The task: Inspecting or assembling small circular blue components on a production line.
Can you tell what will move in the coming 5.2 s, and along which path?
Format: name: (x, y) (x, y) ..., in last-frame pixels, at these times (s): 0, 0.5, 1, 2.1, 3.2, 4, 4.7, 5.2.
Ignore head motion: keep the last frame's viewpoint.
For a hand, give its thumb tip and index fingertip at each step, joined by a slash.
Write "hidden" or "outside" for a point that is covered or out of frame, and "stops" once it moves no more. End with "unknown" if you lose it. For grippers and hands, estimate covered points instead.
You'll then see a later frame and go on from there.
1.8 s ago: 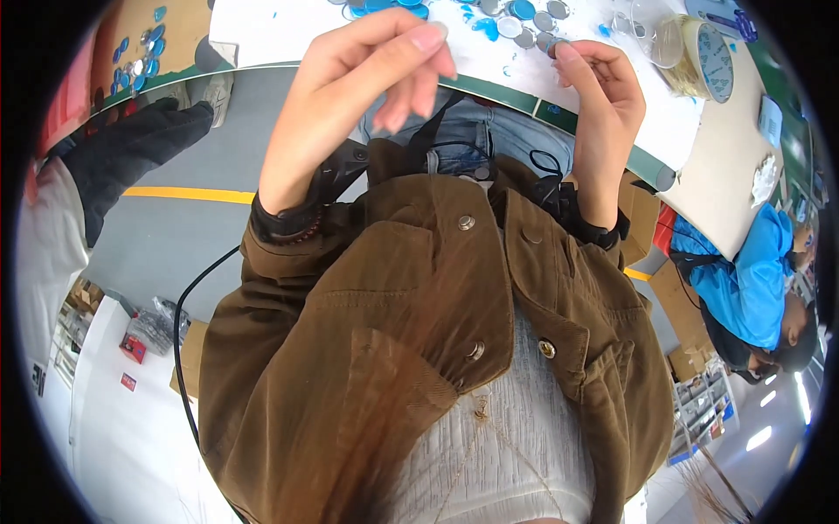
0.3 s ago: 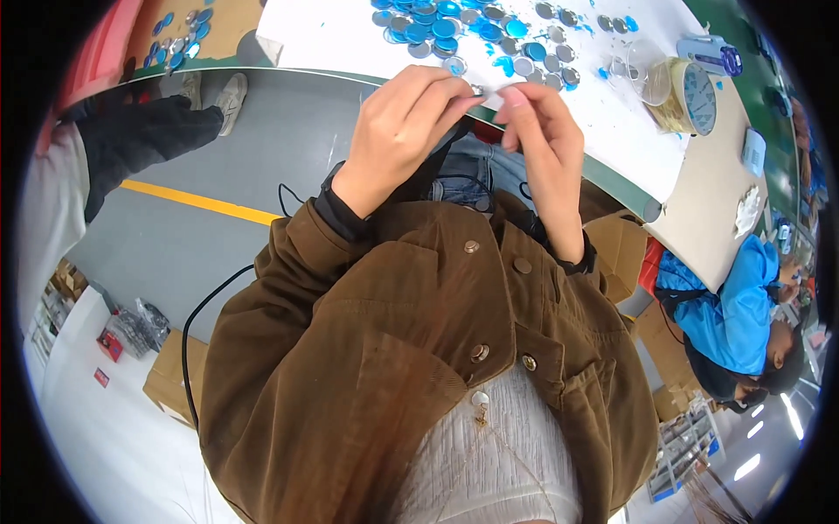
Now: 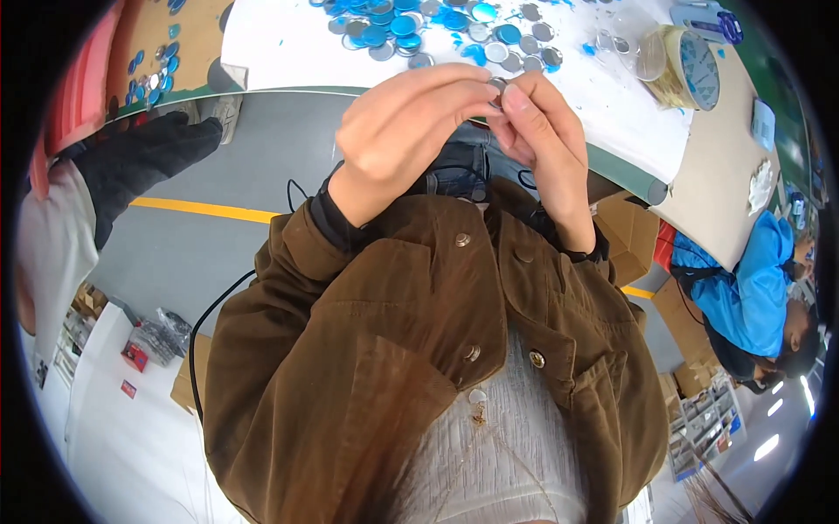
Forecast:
small silver disc with blue film: (497, 92) (532, 103) (537, 95) (529, 87) (565, 107) hidden hidden hidden
left hand: (482, 105)/(474, 83) (521, 90)/(524, 98) (530, 75)/(537, 99) (523, 62)/(521, 105) (553, 99)/(552, 112) (641, 56)/(645, 41) (398, 45)/(375, 21) (416, 53)/(401, 34)
right hand: (517, 94)/(495, 115) (554, 108)/(535, 122) (562, 104)/(536, 120) (550, 93)/(545, 98) (572, 115)/(575, 132) (651, 102)/(650, 94) (455, 14)/outside outside

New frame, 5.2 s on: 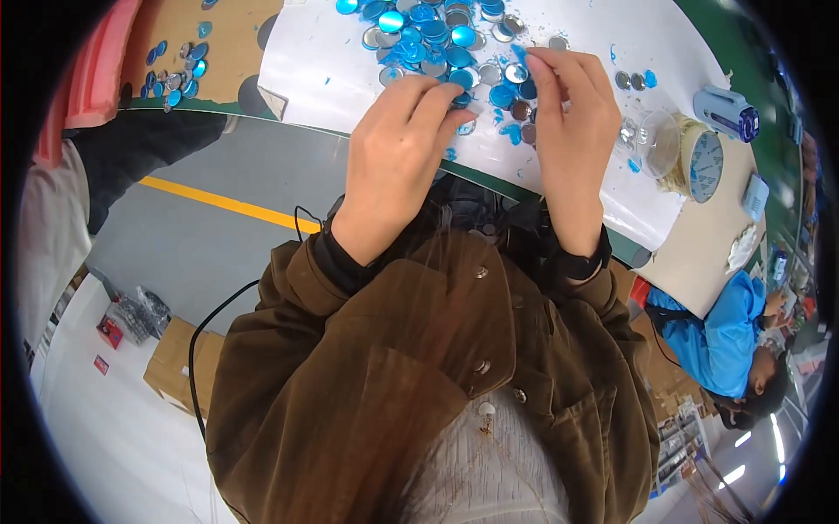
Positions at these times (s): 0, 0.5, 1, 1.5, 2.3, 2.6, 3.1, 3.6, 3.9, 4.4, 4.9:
small silver disc with blue film: hidden (492, 92) (545, 104) (550, 121) (555, 143) (553, 146) (557, 150) (583, 124) hidden hidden hidden
left hand: (459, 118)/(450, 97) (469, 109)/(466, 93) (518, 112)/(517, 91) (522, 118)/(528, 100) (536, 134)/(546, 117) (532, 137)/(541, 117) (540, 141)/(547, 124) (513, 102)/(513, 79) (493, 105)/(492, 91) (507, 112)/(517, 96) (528, 125)/(528, 109)
right hand: (537, 74)/(537, 60) (514, 110)/(514, 92) (559, 108)/(557, 96) (571, 132)/(567, 114) (575, 159)/(573, 150) (573, 161)/(574, 156) (577, 166)/(578, 163) (577, 145)/(587, 131) (542, 141)/(549, 125) (570, 126)/(576, 116) (556, 143)/(557, 137)

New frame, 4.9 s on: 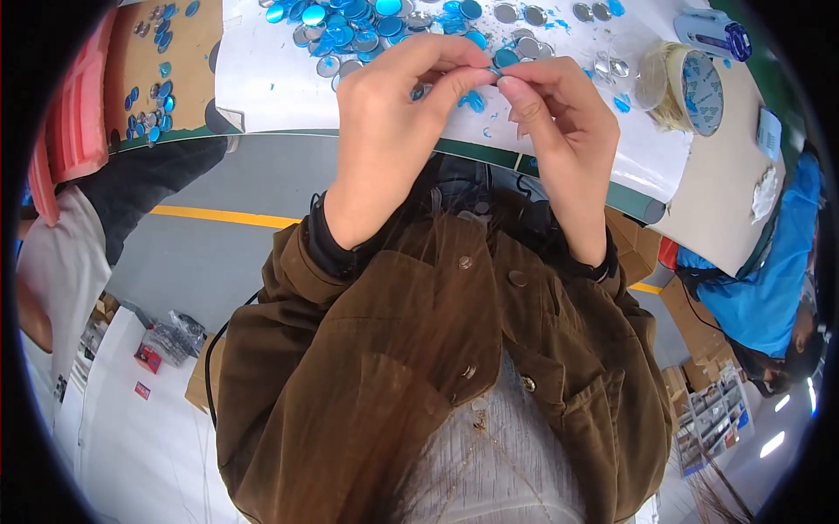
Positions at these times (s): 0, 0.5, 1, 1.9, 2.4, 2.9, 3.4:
left hand: (475, 78)/(470, 60) (487, 83)/(487, 64) (425, 47)/(424, 30) (475, 62)/(479, 39) (480, 70)/(477, 41) (468, 71)/(464, 42) (458, 71)/(461, 46)
right hand: (511, 89)/(513, 83) (524, 90)/(528, 87) (487, 57)/(488, 35) (502, 74)/(514, 56) (548, 55)/(542, 48) (504, 71)/(508, 63) (521, 71)/(528, 54)

